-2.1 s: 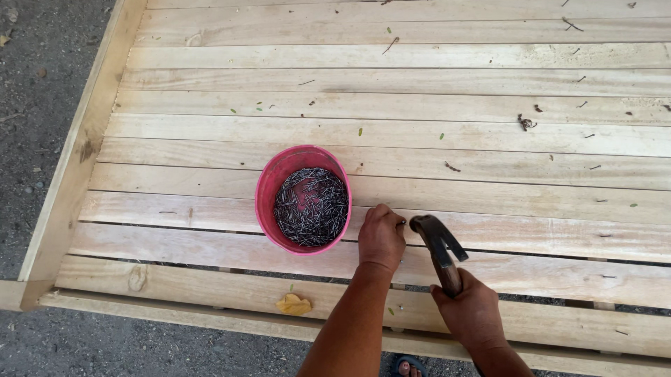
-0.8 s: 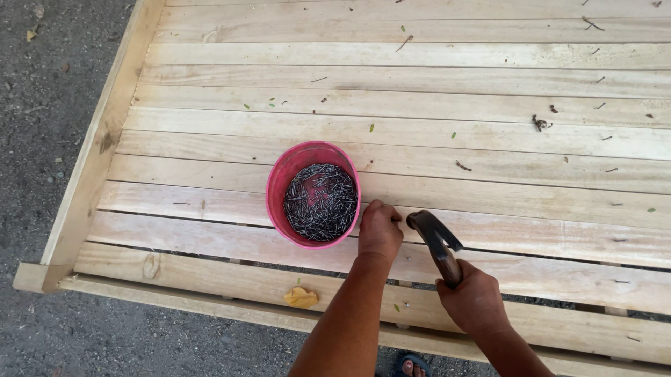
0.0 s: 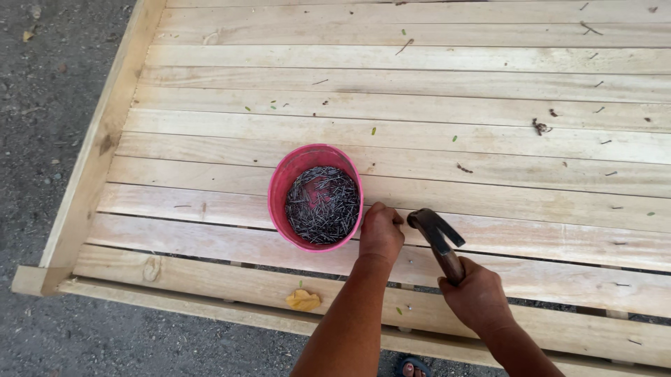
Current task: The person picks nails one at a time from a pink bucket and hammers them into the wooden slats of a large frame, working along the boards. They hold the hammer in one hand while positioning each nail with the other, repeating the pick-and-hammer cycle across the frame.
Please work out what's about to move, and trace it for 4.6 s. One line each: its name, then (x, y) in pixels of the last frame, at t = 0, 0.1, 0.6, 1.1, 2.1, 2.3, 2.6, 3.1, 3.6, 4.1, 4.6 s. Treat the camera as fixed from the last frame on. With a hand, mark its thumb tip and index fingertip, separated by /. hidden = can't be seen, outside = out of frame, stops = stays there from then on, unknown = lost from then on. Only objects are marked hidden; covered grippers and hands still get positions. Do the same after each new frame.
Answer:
claw hammer: (440, 245) (444, 242) (457, 238) (459, 235) (454, 235) (455, 235) (457, 238) (458, 246) (457, 254) (458, 252) (456, 224)
small steel nail: hidden hidden hidden hidden (345, 192) (345, 192) (341, 193) (423, 186) (419, 199) stops
left hand: (395, 223)/(400, 220) (396, 224)/(401, 223) (395, 225)/(403, 221) (355, 178)/(355, 168) (342, 192)/(342, 187) (341, 192)/(341, 186) (340, 192)/(340, 185) (420, 186)/(419, 182) (419, 201)/(417, 200) stops
right hand: (439, 280)/(450, 275) (441, 278)/(452, 271) (450, 272)/(460, 268) (453, 267)/(462, 267) (451, 267)/(457, 268) (451, 267)/(458, 267) (453, 271)/(459, 274) (455, 276)/(461, 274) (453, 283)/(459, 285) (453, 282)/(460, 279) (444, 258)/(455, 258)

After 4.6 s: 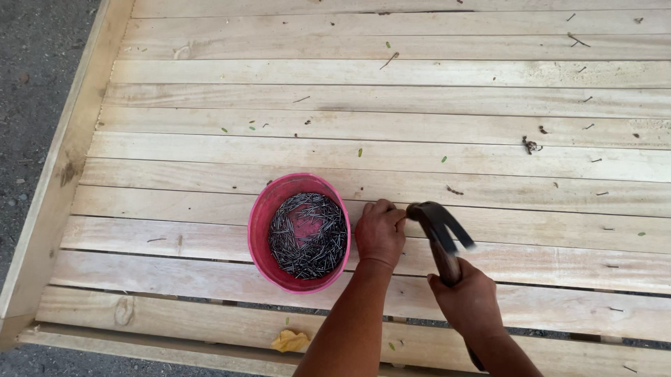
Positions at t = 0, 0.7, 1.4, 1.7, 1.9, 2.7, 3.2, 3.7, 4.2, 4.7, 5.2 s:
pink bucket of nails: (300, 232) (300, 232) (300, 232) (300, 232) (300, 232) (301, 231) (321, 163) (318, 154) stops
small steel nail: hidden hidden hidden hidden hidden hidden hidden hidden (354, 164) (351, 173) (393, 160)
left hand: (404, 219)/(406, 217) (389, 219)/(393, 217) (390, 217)/(393, 217) (390, 217)/(394, 216) (389, 220)/(394, 218) (333, 205)/(332, 201) (359, 170)/(345, 127) (357, 179)/(355, 168) (352, 163)/(353, 161) (344, 173)/(335, 153) (384, 164)/(387, 156)
right hand: (430, 277)/(442, 276) (423, 273)/(435, 275) (423, 274)/(434, 275) (427, 271)/(439, 284) (429, 271)/(440, 272) (437, 265)/(444, 267) (437, 266)/(445, 262) (435, 269)/(443, 272) (437, 272)/(445, 278) stops

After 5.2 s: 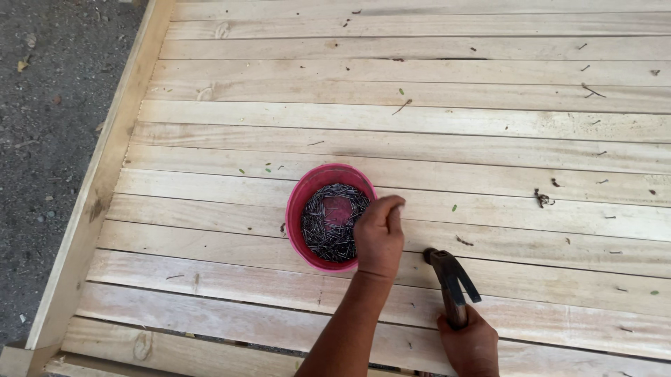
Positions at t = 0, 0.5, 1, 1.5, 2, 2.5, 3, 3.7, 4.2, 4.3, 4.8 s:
claw hammer: (450, 286) (458, 265) (454, 267) (453, 268) (459, 258) (453, 252) (456, 249) (450, 254) (453, 258) (457, 258) (456, 250)
small steel nail: (403, 204) (409, 197) (412, 231) (416, 234) (415, 235) (415, 235) (415, 235) (415, 235) (415, 235) (415, 235) hidden
left hand: (393, 207)/(397, 200) (400, 202)/(406, 197) (411, 232)/(410, 229) (414, 238)/(416, 234) (414, 238)/(415, 235) (404, 237)/(409, 234) (406, 235)/(410, 233) (404, 234)/(410, 233) (404, 236)/(409, 233) (405, 235)/(410, 234) (411, 223)/(414, 211)
right hand: (440, 316)/(451, 316) (446, 294)/(459, 294) (445, 296)/(456, 301) (444, 298)/(455, 303) (441, 290)/(452, 301) (443, 289)/(454, 293) (446, 285)/(458, 285) (448, 287)/(459, 285) (447, 289)/(459, 287) (447, 290)/(460, 284) (454, 281)/(460, 272)

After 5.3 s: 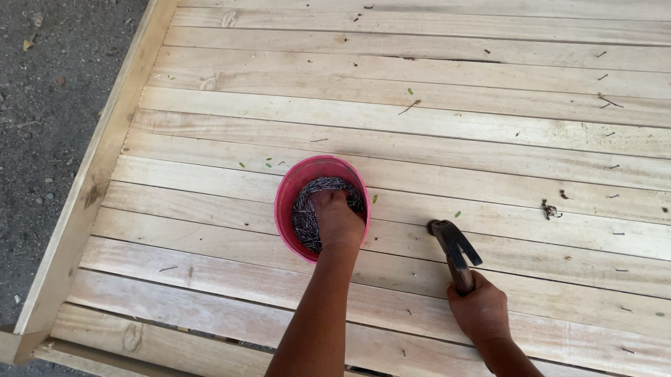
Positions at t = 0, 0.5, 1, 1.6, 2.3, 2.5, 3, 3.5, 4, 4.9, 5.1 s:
claw hammer: (455, 256) (455, 256) (455, 257) (456, 265) (453, 268) (455, 268) (458, 260) (462, 237) (454, 243) (450, 242) (456, 229)
small steel nail: hidden (353, 196) (346, 191) (416, 208) (423, 215) (420, 216) (421, 215) (423, 214) (422, 216) (417, 214) (417, 214)
left hand: (356, 211)/(348, 197) (351, 197)/(350, 192) (346, 192)/(346, 185) (416, 208)/(415, 205) (420, 220)/(420, 218) (418, 219)/(418, 215) (419, 218)/(418, 216) (421, 217)/(420, 215) (418, 219)/(420, 216) (403, 216)/(407, 214) (403, 215)/(407, 212)
right hand: (451, 286)/(457, 283) (451, 286)/(458, 283) (451, 286)/(458, 286) (450, 293)/(457, 291) (448, 298)/(458, 299) (443, 299)/(452, 297) (441, 291)/(453, 298) (440, 266)/(453, 280) (441, 275)/(453, 281) (437, 273)/(448, 274) (442, 263)/(452, 263)

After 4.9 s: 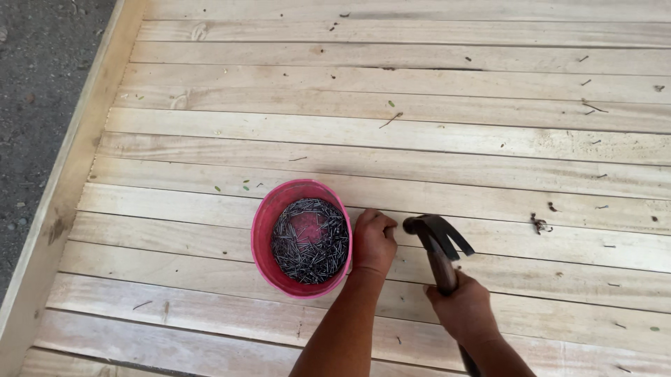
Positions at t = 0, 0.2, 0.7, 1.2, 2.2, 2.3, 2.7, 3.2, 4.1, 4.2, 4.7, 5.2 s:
claw hammer: (438, 252) (443, 239) (457, 245) (454, 233) (453, 235) (454, 236) (453, 239) (455, 244) (455, 249) (454, 249) (449, 249) (449, 256)
pink bucket of nails: (302, 239) (302, 239) (302, 239) (302, 239) (301, 201) (308, 171) (317, 163) stops
small steel nail: hidden hidden hidden hidden hidden hidden hidden (347, 172) (345, 170) (345, 169) (412, 188) (402, 202)
left hand: (390, 228)/(394, 225) (390, 226)/(394, 223) (392, 225)/(395, 222) (394, 224)/(396, 223) (336, 191)/(319, 166) (347, 175)/(330, 132) (339, 181)/(338, 165) (343, 169)/(344, 163) (343, 175)/(344, 166) (341, 174)/(343, 163) (404, 190)/(404, 183) (403, 202)/(399, 198)
right hand: (426, 286)/(438, 286) (430, 276)/(441, 275) (434, 276)/(449, 286) (440, 264)/(452, 268) (443, 265)/(453, 270) (443, 265)/(452, 269) (443, 268)/(453, 271) (445, 271)/(455, 272) (446, 277)/(456, 279) (444, 276)/(454, 280) (439, 277)/(449, 282) (441, 282)/(451, 286)

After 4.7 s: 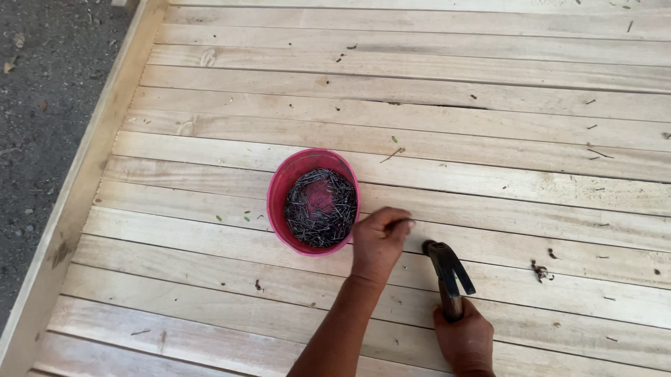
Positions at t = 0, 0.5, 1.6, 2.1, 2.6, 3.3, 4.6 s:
claw hammer: (448, 279) (448, 285) (448, 287) (452, 287) (459, 272) (452, 271) (450, 260)
small steel nail: (412, 221) (403, 230) (408, 234) stops
left hand: (404, 222)/(404, 215) (403, 230)/(399, 226) (407, 236)/(405, 233) (409, 240)/(408, 238) (408, 238)/(406, 234) (408, 238)/(408, 236) (393, 237)/(397, 234)
right hand: (437, 307)/(447, 312) (439, 312)/(448, 317) (437, 314)/(448, 320) (435, 317)/(448, 319) (437, 303)/(450, 314) (432, 301)/(445, 309) (430, 293)/(443, 304)

